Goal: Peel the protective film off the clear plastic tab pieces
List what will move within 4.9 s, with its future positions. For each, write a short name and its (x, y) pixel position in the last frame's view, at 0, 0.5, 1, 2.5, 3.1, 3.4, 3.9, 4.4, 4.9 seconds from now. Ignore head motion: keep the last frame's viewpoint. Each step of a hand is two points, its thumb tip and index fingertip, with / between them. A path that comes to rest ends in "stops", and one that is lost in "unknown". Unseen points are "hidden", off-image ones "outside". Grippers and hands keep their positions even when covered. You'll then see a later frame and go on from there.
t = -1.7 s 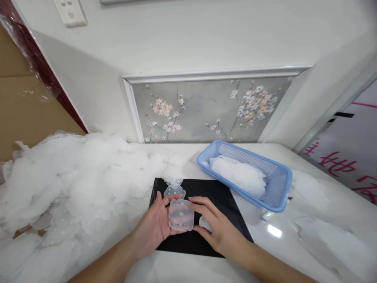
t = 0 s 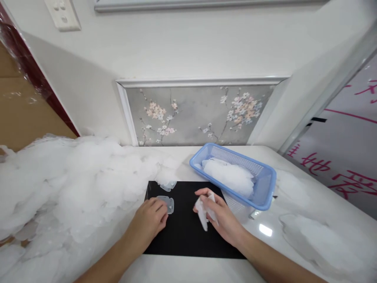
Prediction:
bunch of translucent plastic tabs: (210, 207) (204, 215) (201, 229) (214, 217) (214, 218) (212, 217) (203, 230) (216, 218) (217, 218)
clear plastic tab piece: (165, 204) (172, 217) (176, 216) (189, 206) (188, 206) (201, 210) hidden hidden hidden
clear plastic tab piece: hidden hidden hidden (160, 202) (159, 199) (170, 207) (178, 214) (191, 207) (192, 207)
clear plastic tab piece: hidden hidden hidden hidden (155, 215) (155, 215) (155, 215) (158, 208) (160, 204)
left hand: (171, 214)/(168, 220) (167, 203)/(166, 206) (167, 216)/(174, 201) (164, 208)/(167, 195) (157, 189)/(158, 199) (165, 194)/(171, 195) (162, 191)/(178, 197) (158, 218)/(162, 209) (160, 192)/(157, 201)
right hand: (200, 195)/(200, 197) (192, 213)/(194, 211) (190, 220)/(187, 225) (197, 200)/(195, 200) (196, 200)/(195, 201) (200, 196)/(204, 203) (192, 221)/(184, 220) (198, 199)/(191, 194) (199, 198)/(192, 192)

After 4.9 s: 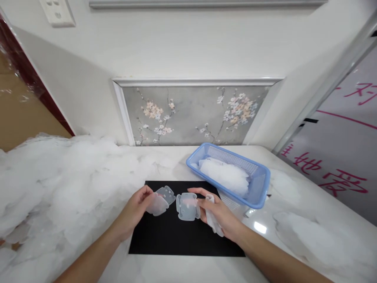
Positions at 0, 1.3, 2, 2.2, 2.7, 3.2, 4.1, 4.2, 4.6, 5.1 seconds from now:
bunch of translucent plastic tabs: (213, 218) (208, 231) (212, 224) (210, 224) (201, 218) (200, 228) (211, 220) (211, 220) (211, 223) (209, 217)
clear plastic tab piece: (157, 204) (182, 210) (183, 208) (186, 211) hidden hidden hidden hidden hidden hidden
clear plastic tab piece: (166, 195) (165, 197) (161, 197) (163, 206) (169, 211) (175, 215) (188, 202) (188, 203) (186, 205) (192, 203)
clear plastic tab piece: hidden hidden hidden hidden hidden hidden hidden (159, 181) (164, 195) (171, 209)
left hand: (156, 192)/(153, 201) (168, 205)/(170, 197) (156, 190)/(155, 199) (157, 191)/(155, 200) (156, 190)/(166, 197) (159, 194)/(171, 201) (166, 170)/(171, 171) (158, 181)/(168, 180) (162, 199)/(168, 198) (168, 201)/(169, 192)
right hand: (196, 198)/(188, 192) (188, 205)/(190, 211) (191, 202)/(188, 202) (193, 200)/(190, 203) (195, 214)/(189, 213) (187, 220)/(186, 224) (192, 197)/(189, 195) (191, 198)/(188, 195) (192, 200)/(189, 196) (198, 191)/(195, 195)

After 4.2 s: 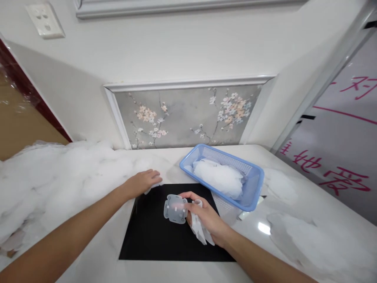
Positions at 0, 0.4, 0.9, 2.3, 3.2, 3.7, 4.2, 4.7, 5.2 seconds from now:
bunch of translucent plastic tabs: (201, 226) (200, 229) (199, 222) (200, 229) (190, 224) (188, 235) (190, 230) (202, 227) (201, 228)
clear plastic tab piece: (176, 208) (176, 210) (184, 208) hidden hidden hidden hidden hidden hidden
clear plastic tab piece: (153, 186) (157, 200) (163, 214) (176, 210) hidden hidden hidden hidden hidden
clear plastic tab piece: hidden hidden hidden (148, 211) (163, 215) (168, 218) (170, 216) (178, 205) (177, 207)
clear plastic tab piece: hidden hidden hidden hidden (136, 211) (136, 211) (136, 211) (148, 211) (150, 212)
left hand: (152, 185)/(163, 184) (155, 204)/(161, 203) (158, 206)/(162, 197) (150, 214)/(152, 204) (152, 199)/(163, 205) (161, 215)/(167, 207) (153, 230)/(163, 199) (149, 218)/(155, 209) (150, 200)/(149, 208)
right hand: (180, 203)/(180, 200) (181, 205)/(180, 201) (188, 196)/(188, 199) (183, 208)/(176, 198) (187, 219)/(184, 219) (185, 224)/(173, 226) (181, 218)/(182, 223) (185, 205)/(184, 201) (184, 205)/(184, 203)

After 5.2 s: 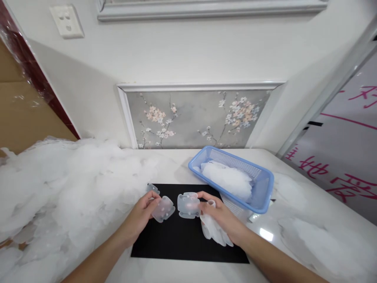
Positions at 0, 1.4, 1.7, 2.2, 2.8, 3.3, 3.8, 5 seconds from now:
bunch of translucent plastic tabs: (214, 226) (214, 228) (215, 227) (215, 230) (215, 229) (204, 236) (199, 237) hidden
clear plastic tab piece: (163, 208) (187, 202) (187, 206) (187, 206) (190, 213) hidden hidden hidden
clear plastic tab piece: hidden (150, 202) (148, 200) (163, 209) (166, 210) (169, 213) (177, 221) hidden
clear plastic tab piece: (152, 190) (152, 190) (152, 190) (152, 190) (152, 190) (152, 190) (152, 190) (167, 219)
left hand: (162, 197)/(160, 205) (151, 208)/(156, 209) (149, 207)/(150, 211) (160, 198)/(156, 204) (157, 192)/(165, 195) (158, 193)/(169, 196) (161, 198)/(173, 201) (162, 211)/(165, 211)
right hand: (196, 203)/(195, 201) (195, 207)/(192, 203) (196, 207)/(193, 204) (196, 209)/(192, 208) (196, 209)/(197, 212) (193, 223)/(201, 226) (192, 222)/(186, 224) unknown

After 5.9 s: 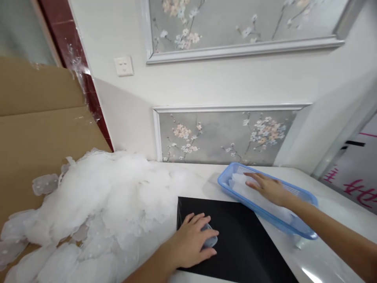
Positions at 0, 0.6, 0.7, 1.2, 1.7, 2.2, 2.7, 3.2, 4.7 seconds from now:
bunch of translucent plastic tabs: (253, 191) (263, 193) stops
clear plastic tab piece: (208, 236) hidden hidden hidden (186, 222) stops
clump of translucent plastic tabs: hidden (140, 203) (142, 203) (200, 200) (202, 209) (196, 196) stops
clear plastic tab piece: hidden hidden hidden hidden (244, 214) (242, 229) (246, 231) (248, 230) (245, 230)
clear plastic tab piece: hidden hidden hidden hidden hidden (225, 255) (213, 236) (216, 236) (218, 231)
left hand: (215, 254)/(219, 232) (200, 229)/(203, 214) (198, 228)/(201, 216) (195, 227)/(198, 222) (183, 219)/(181, 220) (222, 238)/(211, 212) (207, 217)/(206, 208) (215, 232)/(216, 215) (213, 226)/(209, 200)
right hand: (245, 180)/(242, 177) (148, 211)/(137, 193) (150, 200)/(140, 193) (217, 225)/(201, 192) (246, 218)/(239, 211) (241, 226)/(236, 217) (261, 238)/(241, 209) (256, 237)/(240, 209) (249, 233)/(238, 218)

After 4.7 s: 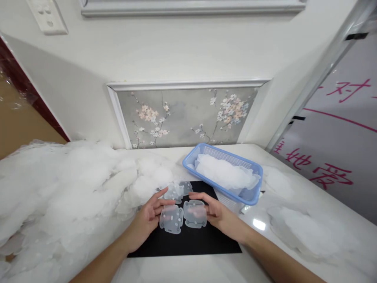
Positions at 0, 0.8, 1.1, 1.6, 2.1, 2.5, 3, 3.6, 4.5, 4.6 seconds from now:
clear plastic tab piece: (195, 214) (198, 210) (198, 210) (200, 208) (215, 221) (213, 226) (204, 219) (208, 219) (214, 219) (214, 220)
clear plastic tab piece: hidden hidden hidden hidden hidden hidden (172, 194) (178, 208) (189, 210) (189, 210)
clear plastic tab piece: hidden hidden hidden hidden hidden hidden hidden (156, 209) (162, 214) (163, 214)
left hand: (167, 216)/(168, 189) (166, 222)/(178, 224) (166, 227)/(172, 233) (171, 225)/(179, 211) (170, 208)/(174, 210) (165, 201)/(176, 206) (168, 221)/(176, 217) (157, 210)/(155, 218) (155, 197)/(157, 203) (154, 195)/(159, 200)
right hand: (197, 217)/(191, 203) (202, 204)/(200, 198) (202, 203)/(199, 197) (203, 199)/(200, 195) (201, 196)/(200, 206) (197, 199)/(190, 204) (190, 201)/(193, 208) (190, 209)/(186, 215) (193, 198)/(192, 201) (193, 198)/(192, 201)

